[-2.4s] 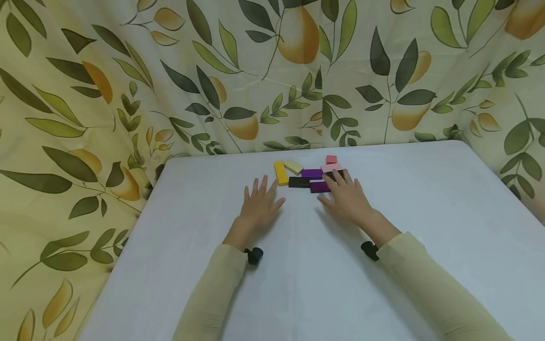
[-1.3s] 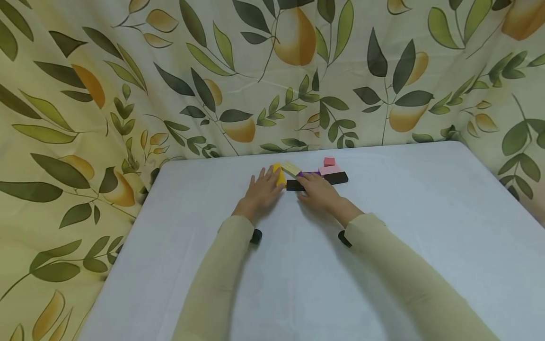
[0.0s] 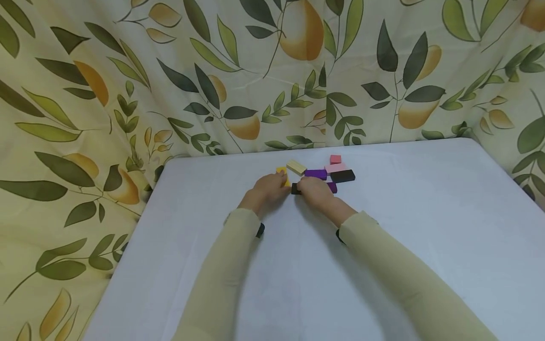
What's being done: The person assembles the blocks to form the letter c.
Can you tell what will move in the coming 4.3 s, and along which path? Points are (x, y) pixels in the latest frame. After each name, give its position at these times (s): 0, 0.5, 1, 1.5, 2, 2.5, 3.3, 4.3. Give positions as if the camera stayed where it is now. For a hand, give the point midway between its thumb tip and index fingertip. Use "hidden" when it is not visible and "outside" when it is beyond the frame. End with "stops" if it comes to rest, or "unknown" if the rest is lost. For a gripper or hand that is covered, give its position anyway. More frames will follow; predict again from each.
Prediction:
yellow block: (284, 176) (284, 185) (284, 194) (286, 201) (287, 208) (288, 214) (289, 219) (289, 219)
black block: (300, 189) (301, 198) (304, 207) (306, 219) (307, 229) (308, 238) (307, 245) (300, 249)
left hand: (298, 186) (296, 194) (295, 203) (296, 212) (297, 220) (299, 228) (299, 232) (299, 232)
right hand: (310, 193) (313, 201) (316, 211) (317, 223) (318, 233) (320, 243) (319, 251) (310, 256)

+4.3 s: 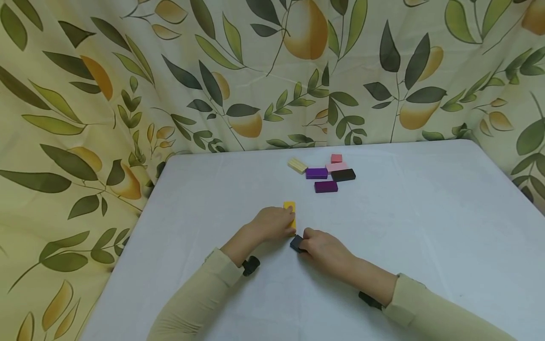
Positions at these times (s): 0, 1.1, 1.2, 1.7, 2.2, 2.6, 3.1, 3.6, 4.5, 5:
dark purple block: (326, 187) (326, 187) (326, 187) (326, 187) (326, 187) (326, 187) (326, 187) (323, 186) (318, 191) (311, 193)
right hand: (311, 253) (307, 254) (307, 254) (307, 254) (312, 226) (321, 212) (327, 198) (333, 189) (329, 192) (322, 194)

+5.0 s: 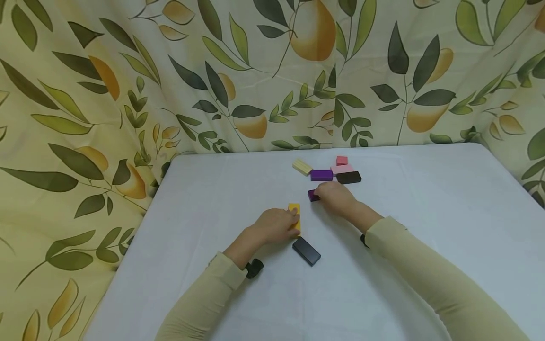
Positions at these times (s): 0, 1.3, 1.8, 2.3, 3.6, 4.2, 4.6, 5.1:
dark purple block: (316, 195) (302, 195) stops
right hand: (327, 196) (313, 197) (310, 198) (309, 196) (311, 197) (312, 194) (329, 186) (351, 181)

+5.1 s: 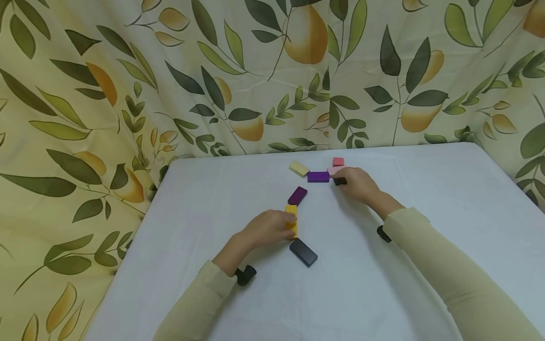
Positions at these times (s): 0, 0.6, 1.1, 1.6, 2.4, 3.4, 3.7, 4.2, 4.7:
black block: (342, 180) (342, 180) (343, 182) (345, 190) (347, 204) (345, 224) (345, 226) (344, 233) (343, 237)
left hand: (305, 228) (312, 241) (316, 251) stops
right hand: (347, 181) (353, 181) (354, 187) (357, 193) (359, 207) (358, 228) (358, 231) (358, 238) (356, 244)

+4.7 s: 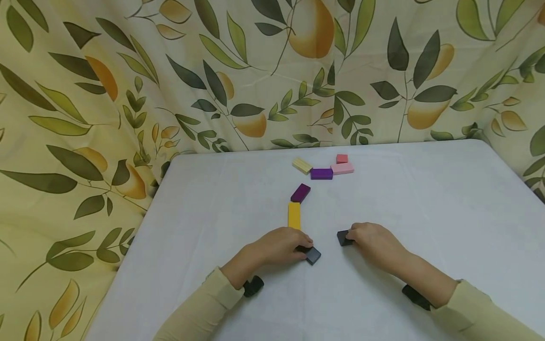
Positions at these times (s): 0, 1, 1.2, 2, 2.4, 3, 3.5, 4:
black block: (348, 237) (344, 249) (344, 250) (338, 260) (336, 261) stops
right hand: (361, 243) (356, 255) (356, 257) (349, 265) (348, 267) (346, 269) stops

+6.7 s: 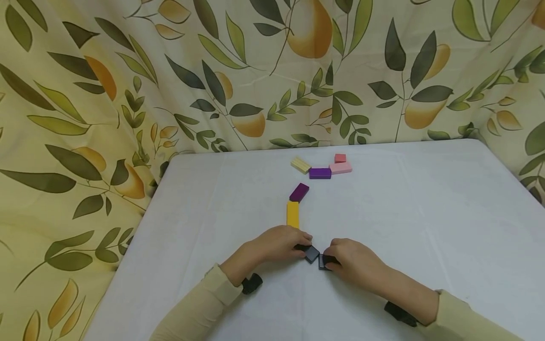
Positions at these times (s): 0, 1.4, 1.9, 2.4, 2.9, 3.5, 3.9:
left hand: (318, 251) (314, 207) (313, 199) stops
right hand: (337, 263) (330, 203) (330, 187) (329, 177) (327, 180) (329, 185) (329, 184)

